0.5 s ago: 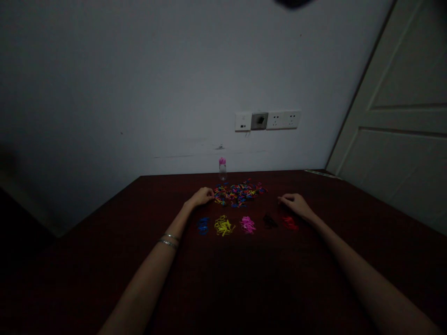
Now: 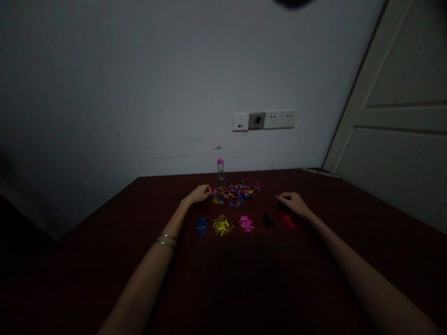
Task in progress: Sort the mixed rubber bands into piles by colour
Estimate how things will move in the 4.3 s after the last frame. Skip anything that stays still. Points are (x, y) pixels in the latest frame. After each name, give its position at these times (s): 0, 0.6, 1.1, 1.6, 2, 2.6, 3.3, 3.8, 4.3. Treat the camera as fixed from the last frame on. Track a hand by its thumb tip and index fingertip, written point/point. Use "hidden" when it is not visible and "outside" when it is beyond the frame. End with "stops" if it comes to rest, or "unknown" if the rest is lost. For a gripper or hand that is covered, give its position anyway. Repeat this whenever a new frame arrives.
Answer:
pink rubber band: (212, 194) (243, 216) hidden hidden hidden hidden hidden hidden hidden
red rubber band: hidden hidden hidden hidden (262, 189) (263, 190) (272, 189) (284, 203) (288, 206)
left hand: (212, 194)/(212, 195) (240, 217)/(243, 217) (208, 185)/(208, 185) (203, 187)/(204, 187) (203, 189)/(205, 189) stops
right hand: (276, 196)/(278, 204) (276, 197)/(277, 204) (276, 197)/(278, 204) (273, 197)/(269, 195) (269, 194)/(264, 191) (268, 195)/(262, 191) (278, 186)/(273, 191) (285, 199)/(288, 210) (288, 199)/(292, 210)

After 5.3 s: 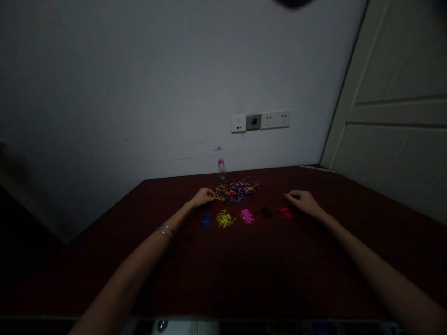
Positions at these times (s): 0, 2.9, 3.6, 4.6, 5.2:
yellow rubber band: hidden (224, 183) (224, 211) hidden hidden
left hand: (215, 199)/(216, 200) (223, 184)/(223, 186) (223, 211)/(219, 211) (210, 192)/(206, 195) (207, 193)/(205, 197)
right hand: (285, 195)/(285, 202) (283, 198)/(285, 205) (283, 198)/(284, 204) (283, 197)/(284, 204) (274, 193)/(271, 193)

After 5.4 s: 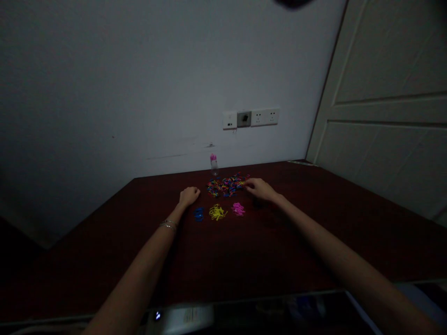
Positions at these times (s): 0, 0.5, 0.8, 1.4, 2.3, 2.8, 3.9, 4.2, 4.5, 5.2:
blue rubber band: hidden hidden (227, 193) (227, 192) (200, 210) hidden hidden hidden hidden hidden
red rubber band: hidden hidden hidden hidden hidden hidden (210, 193) (208, 192) (207, 186) (267, 197)
left hand: (199, 190)/(197, 194) (199, 190)/(197, 194) (199, 191)/(197, 195) (199, 190)/(197, 194) (198, 190)/(197, 194) (198, 190)/(197, 194) (208, 195)/(209, 195) (206, 193)/(207, 194) (206, 186)/(206, 187) (263, 196)/(266, 198)
right hand: (247, 188)/(243, 186) (229, 195)/(226, 193) (228, 194)/(228, 194) (229, 191)/(228, 191) (205, 211)/(201, 209) (259, 182)/(255, 181) (275, 189)/(272, 188) stops

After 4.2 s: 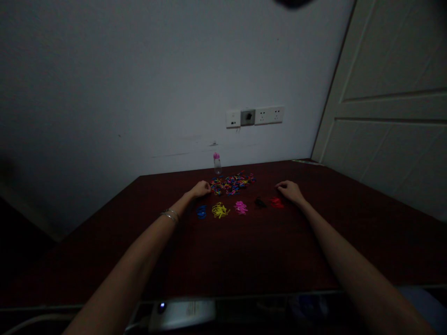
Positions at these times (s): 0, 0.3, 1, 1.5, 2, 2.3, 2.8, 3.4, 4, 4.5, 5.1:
red rubber band: (211, 190) (211, 185) (271, 196) hidden hidden hidden hidden hidden hidden hidden hidden
yellow rubber band: hidden hidden hidden hidden hidden hidden hidden (238, 186) (216, 192) hidden hidden
left hand: (209, 192)/(210, 193) (209, 184)/(210, 185) (266, 195)/(269, 197) (240, 182)/(240, 182) (191, 182)/(193, 185) (191, 183)/(193, 186) (192, 185)/(194, 188) (193, 185)/(195, 188) (193, 185)/(195, 188) (193, 185)/(195, 188) (200, 187)/(199, 190)
right hand: (279, 188)/(276, 187) (279, 187)/(276, 187) (279, 187)/(275, 187) (279, 187)/(276, 187) (279, 188)/(275, 187) (279, 188)/(275, 187) (246, 192)/(241, 189) (241, 192)/(238, 190) (221, 195)/(215, 192) (221, 196)/(214, 190) (286, 187)/(282, 182)

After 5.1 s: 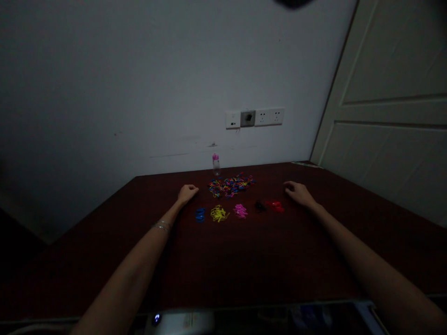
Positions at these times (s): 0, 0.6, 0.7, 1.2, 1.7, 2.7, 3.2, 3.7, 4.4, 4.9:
black rubber band: hidden hidden (219, 196) (224, 194) (256, 202) hidden hidden hidden hidden hidden
left hand: (198, 189)/(197, 191) (218, 198)/(217, 198) (218, 199)/(217, 199) (222, 196)/(223, 197) (253, 205)/(253, 203) (192, 183)/(193, 188) (195, 184)/(195, 189) stops
right hand: (286, 189)/(282, 185) (287, 191)/(283, 188) (287, 191)/(283, 189) (287, 192)/(283, 189) (287, 192)/(282, 190) (286, 191)/(281, 189) (260, 187)/(254, 185) unknown

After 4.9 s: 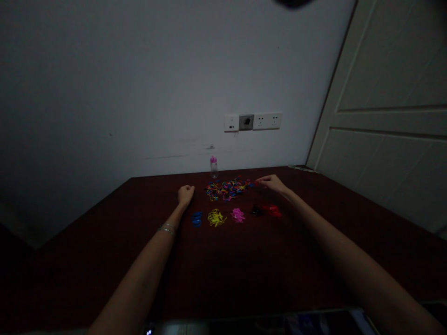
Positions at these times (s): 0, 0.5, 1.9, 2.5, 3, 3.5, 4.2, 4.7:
red rubber band: (255, 182) (246, 177) (275, 204) hidden hidden hidden hidden hidden
black rubber band: hidden hidden hidden hidden hidden hidden (259, 198) (252, 205)
left hand: (193, 187)/(194, 192) (208, 180)/(207, 182) (221, 184)/(223, 184) (245, 187)/(247, 186) (262, 194)/(263, 192) (259, 196)/(261, 196) (258, 196)/(260, 197) (248, 200)/(246, 204)
right hand: (259, 183)/(255, 182) (250, 179)/(245, 176) (279, 201)/(275, 203) (279, 198)/(278, 199) stops

